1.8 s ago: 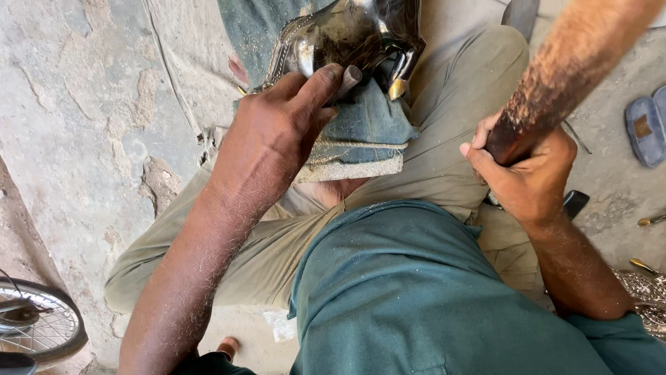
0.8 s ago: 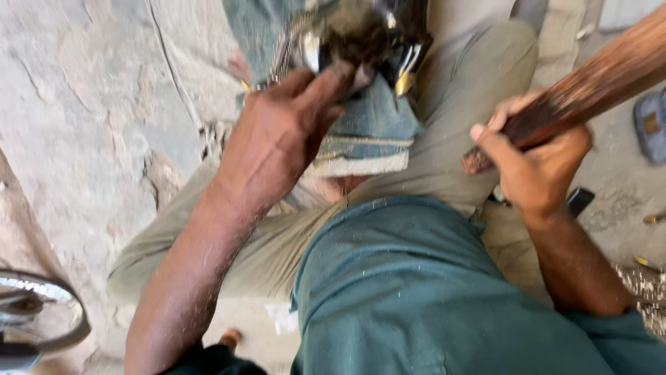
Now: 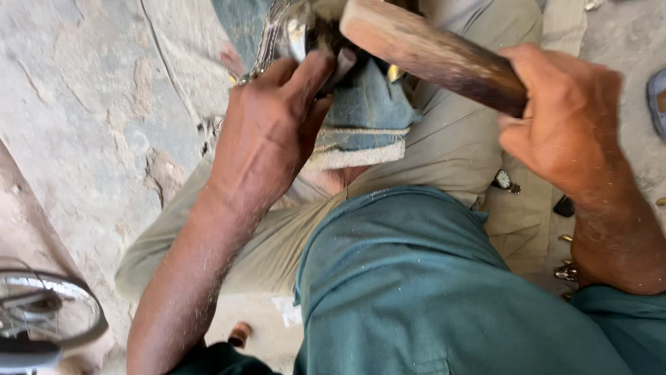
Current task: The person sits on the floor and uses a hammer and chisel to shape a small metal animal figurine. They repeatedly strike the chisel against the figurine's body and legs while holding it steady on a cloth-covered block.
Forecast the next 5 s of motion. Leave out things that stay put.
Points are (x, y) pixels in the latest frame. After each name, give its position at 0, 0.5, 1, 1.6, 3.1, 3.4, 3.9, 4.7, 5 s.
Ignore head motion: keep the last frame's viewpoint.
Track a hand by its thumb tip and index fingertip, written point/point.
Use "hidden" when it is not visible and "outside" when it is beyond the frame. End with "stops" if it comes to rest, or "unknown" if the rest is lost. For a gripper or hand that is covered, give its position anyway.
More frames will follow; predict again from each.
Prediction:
wooden mallet stick: (453, 65) (549, 68) (568, 66) (576, 109) (494, 135) (449, 135) (464, 144) (423, 96) (445, 86)
steel chisel: (339, 66) (353, 81) (348, 75) (351, 84) (367, 126) (363, 133) (313, 258) (252, 224) (221, 207)
left hand: (327, 104)/(324, 67) (328, 109)/(340, 74) (334, 105)/(339, 65) (325, 115)/(339, 77) (330, 146)/(356, 112) (325, 144)/(354, 115) (334, 285)/(327, 253) (239, 273)/(225, 252) (212, 223)/(201, 185)
right hand: (502, 107)/(501, 73) (478, 118)/(496, 93) (473, 116)/(485, 111) (479, 105)/(502, 88) (467, 147)/(485, 146) (448, 159)/(463, 144) (423, 140)/(420, 108) (377, 108)/(388, 97) (403, 98)/(418, 75)

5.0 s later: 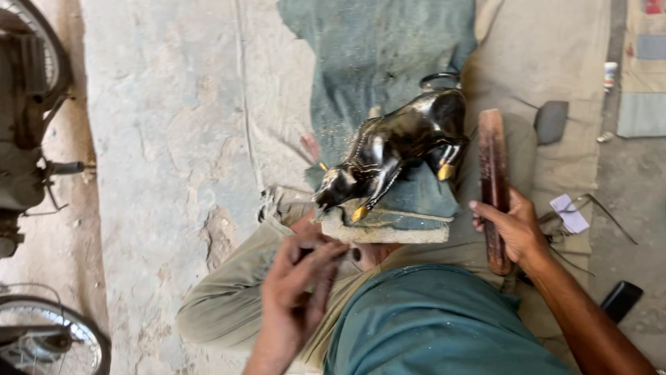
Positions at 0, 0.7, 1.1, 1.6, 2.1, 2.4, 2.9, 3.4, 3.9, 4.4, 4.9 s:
wooden mallet stick: (494, 191) (557, 127) (605, 100) (553, 116) (661, 75) (596, 90) (561, 115) (546, 117) (556, 100) (544, 122) (528, 131)
steel chisel: (341, 253) (445, 107) (450, 89) (476, 102) (467, 103) (458, 115) (446, 130) (431, 143) (428, 141) (426, 153) (419, 156)
dark shiny metal bull figurine: (401, 141) (415, 123) (423, 125) (422, 119) (427, 122) (423, 125) (425, 138) (423, 149) (426, 136) (427, 148) (435, 112)
left hand: (331, 264)/(333, 236) (437, 126)/(448, 98) (450, 113)/(447, 91) (465, 125)/(475, 94) (462, 127)/(467, 88) (453, 136)/(460, 103) (444, 145)/(449, 118) (436, 147)/(437, 130) (434, 147)/(434, 122) (431, 157)/(425, 133) (426, 161)/(424, 144)
right hand: (462, 195)/(472, 180) (531, 170)/(547, 127) (553, 155)/(564, 135) (584, 137)/(587, 109) (612, 113)/(623, 91) (622, 125)/(626, 96) (629, 134)/(627, 98) (613, 131)/(613, 91) (623, 134)/(619, 99) (605, 136)/(614, 100) (587, 146)/(587, 110)

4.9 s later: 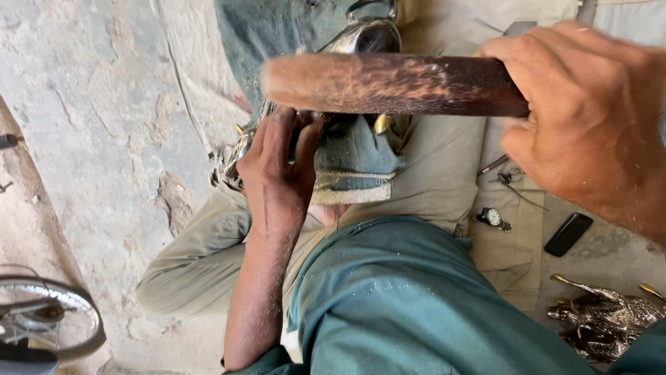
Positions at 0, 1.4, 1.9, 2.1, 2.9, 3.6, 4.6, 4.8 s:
wooden mallet stick: (416, 85) (443, 46) (414, 82) (417, 80) (487, 75) (400, 123) (435, 186) (447, 189)
steel chisel: (301, 123) (306, 105) (307, 116) (306, 109) (308, 119) (270, 131) (311, 122) (311, 122)
dark shiny metal bull figurine: (338, 57) (328, 81) (325, 107) (323, 102) (314, 92) (289, 92) (277, 48) (273, 44)
left hand: (313, 128)/(302, 108) (310, 128)/(298, 96) (310, 129)/(298, 100) (308, 129)/(295, 94) (310, 138)/(298, 109) (284, 151)/(275, 124) (298, 127)/(338, 108) (292, 121)/(335, 113)
right hand: (488, 102)/(482, 53) (481, 94)/(485, 51) (481, 113)/(470, 63) (489, 109)/(476, 65) (471, 108)/(478, 82) (432, 157)/(440, 136) (406, 214)/(431, 187) (405, 206)/(425, 190)

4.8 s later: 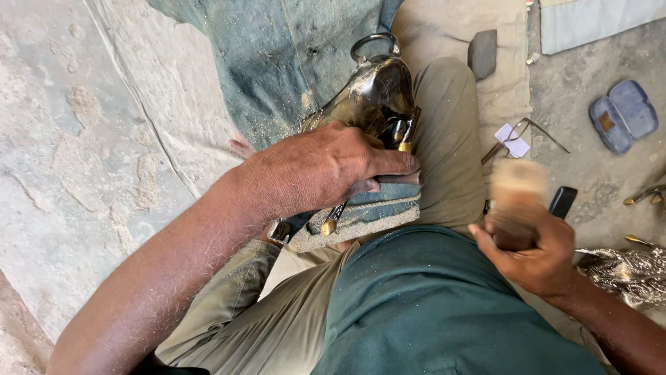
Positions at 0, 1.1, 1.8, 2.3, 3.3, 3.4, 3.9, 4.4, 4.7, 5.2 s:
wooden mallet stick: (516, 208) (587, 225) (579, 183) (542, 177) (492, 177) (575, 190) (475, 170) (461, 146) (583, 135) (531, 125)
steel chisel: (395, 178) (387, 174) (382, 170) (375, 167) (377, 159) (371, 159) (363, 161) (362, 150) (355, 157) (369, 163)
dark shiny metal bull figurine: (354, 115) (354, 105) (352, 105) (350, 109) (356, 110) (352, 107) (356, 115) (359, 118) (367, 126) (370, 128)
left hand: (375, 180)/(418, 166) (368, 179)/(408, 169) (352, 177)/(396, 163) (363, 176)/(390, 159) (364, 172)/(393, 145) (365, 169)/(392, 147) (358, 181)/(380, 155) (360, 171)/(356, 151) (370, 182)/(354, 165) (376, 188)/(372, 154)
right hand: (474, 231)/(495, 213) (508, 216)/(533, 199) (491, 210)/(503, 199) (495, 206)/(513, 192) (489, 203)/(512, 175) (506, 185)/(522, 178) (469, 202)/(492, 190) (461, 199)/(471, 178) (514, 185)/(523, 155) (548, 160)/(548, 113)

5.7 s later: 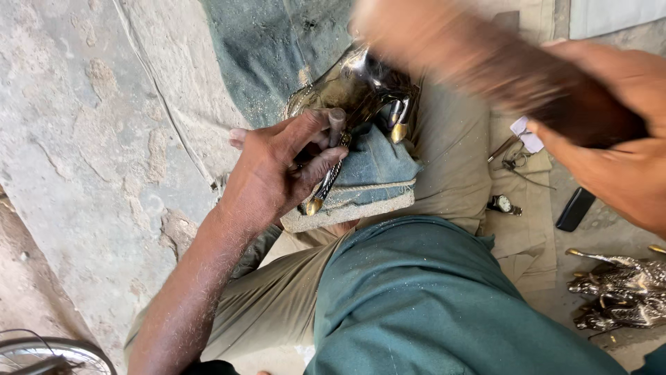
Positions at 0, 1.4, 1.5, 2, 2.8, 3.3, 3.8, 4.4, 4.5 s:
wooden mallet stick: (526, 78) (487, 131) (479, 158) (502, 114) (527, 60) (484, 76) (512, 73) (467, 137) (453, 175)
steel chisel: (335, 128) (255, 147) (267, 133) (420, 91) (429, 71) (435, 78) (431, 99) (245, 253) (225, 244)
dark shiny metal bull figurine: (343, 92) (346, 107) (346, 107) (386, 84) (396, 67) (406, 69) (401, 73) (370, 121) (370, 121)
left hand: (343, 157)/(335, 122) (288, 168)/(276, 156) (300, 160)/(285, 153) (413, 121)/(417, 84) (423, 99)/(432, 61) (425, 103)/(439, 59) (419, 123)/(429, 88) (284, 235)/(251, 228) (234, 214)/(230, 212)
right hand: (540, 130)/(553, 91) (478, 188)/(489, 141) (473, 199)/(480, 164) (516, 175)/(541, 123) (554, 88)/(568, 52) (557, 99)/(564, 67) (562, 102)/(572, 94) (485, 188)/(499, 144) (479, 203)/(486, 169)

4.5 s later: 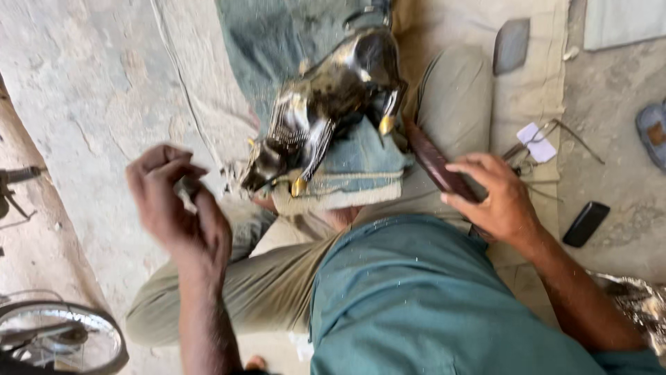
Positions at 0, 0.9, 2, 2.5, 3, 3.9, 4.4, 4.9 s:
wooden mallet stick: (442, 172) (426, 223) stops
steel chisel: (189, 190) (203, 219) hidden (323, 266) (261, 230) hidden hidden hidden
dark shiny metal bull figurine: (325, 96) (288, 146) (402, 165) (383, 148) (296, 183) (249, 133) (255, 160) (258, 158)
left hand: (198, 163)/(198, 164) (214, 214)/(228, 207) (342, 262)/(342, 240) (338, 263)/(326, 235) (279, 221)/(282, 208) (271, 205)/(251, 193) (316, 268)/(289, 243) (280, 270)/(280, 255)
right hand: (450, 193)/(457, 159) (366, 151)/(382, 101) (431, 212)/(423, 126) (418, 190)/(391, 110) (347, 211)/(282, 156) (296, 145)/(300, 102) (247, 180)/(273, 67) (262, 224)/(281, 38)

